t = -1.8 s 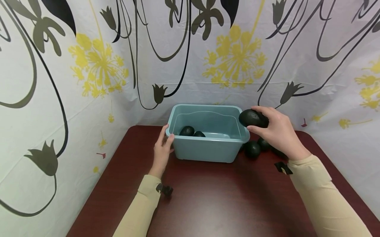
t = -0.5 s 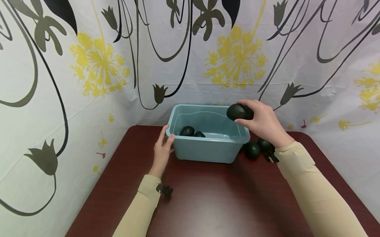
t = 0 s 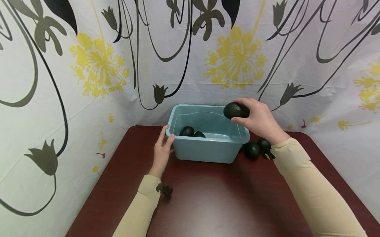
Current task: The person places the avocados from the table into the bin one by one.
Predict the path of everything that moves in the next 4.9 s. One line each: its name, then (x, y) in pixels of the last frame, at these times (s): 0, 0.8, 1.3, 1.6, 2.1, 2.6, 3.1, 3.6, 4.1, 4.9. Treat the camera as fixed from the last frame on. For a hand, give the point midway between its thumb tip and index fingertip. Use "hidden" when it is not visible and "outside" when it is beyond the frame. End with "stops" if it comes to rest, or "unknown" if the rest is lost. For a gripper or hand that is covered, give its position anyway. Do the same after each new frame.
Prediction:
dark green avocado: (236, 111) (231, 112) (230, 113) (229, 114) (227, 116) (226, 117) (224, 126) (222, 134) stops
right hand: (236, 110) (231, 111) (229, 112) (228, 114) (226, 115) (225, 117) (225, 118) (230, 118) (236, 120) (246, 123)

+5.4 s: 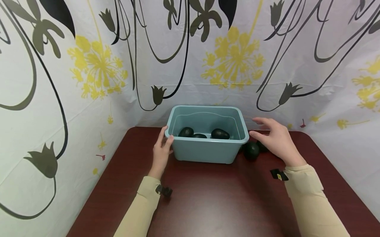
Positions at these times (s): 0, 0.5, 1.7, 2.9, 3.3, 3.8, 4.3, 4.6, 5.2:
right hand: (255, 126) (261, 131) (257, 142) (252, 149) stops

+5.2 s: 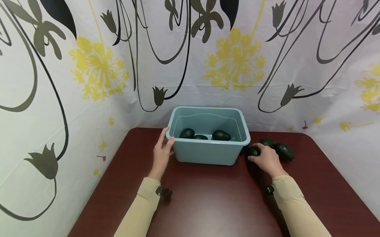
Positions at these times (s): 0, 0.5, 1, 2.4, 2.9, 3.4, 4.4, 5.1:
dark green avocado: (254, 153) (255, 151) (256, 150) (261, 147) (263, 144) (264, 142) (266, 139) (267, 136)
right hand: (254, 151) (255, 149) (257, 148) (263, 145) (265, 143) (266, 140) (268, 137) (269, 135)

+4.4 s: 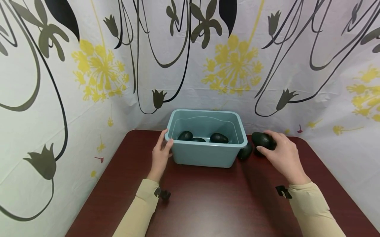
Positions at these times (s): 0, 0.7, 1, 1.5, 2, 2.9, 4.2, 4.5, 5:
dark green avocado: (263, 141) (264, 138) (263, 136) (261, 132) (256, 128) (242, 118) (218, 113) (215, 114) (214, 114)
right hand: (265, 139) (266, 137) (265, 136) (263, 132) (258, 128) (243, 117) (218, 113) (216, 114) (214, 114)

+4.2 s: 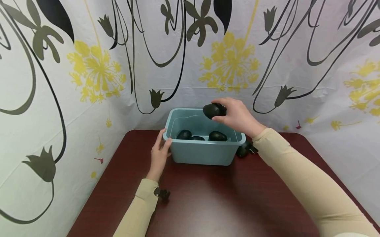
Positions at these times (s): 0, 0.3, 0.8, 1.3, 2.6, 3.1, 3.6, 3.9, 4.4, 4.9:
right hand: (215, 111) (213, 112) (211, 112) (211, 115) (212, 123) (218, 120) (224, 119) (229, 120) (236, 122) (244, 125)

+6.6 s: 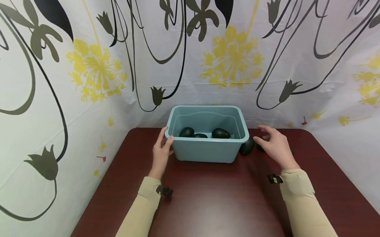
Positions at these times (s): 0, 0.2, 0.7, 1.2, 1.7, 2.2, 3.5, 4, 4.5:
right hand: (260, 131) (260, 133) (257, 138) (248, 141) (246, 143) (247, 147) (252, 148) stops

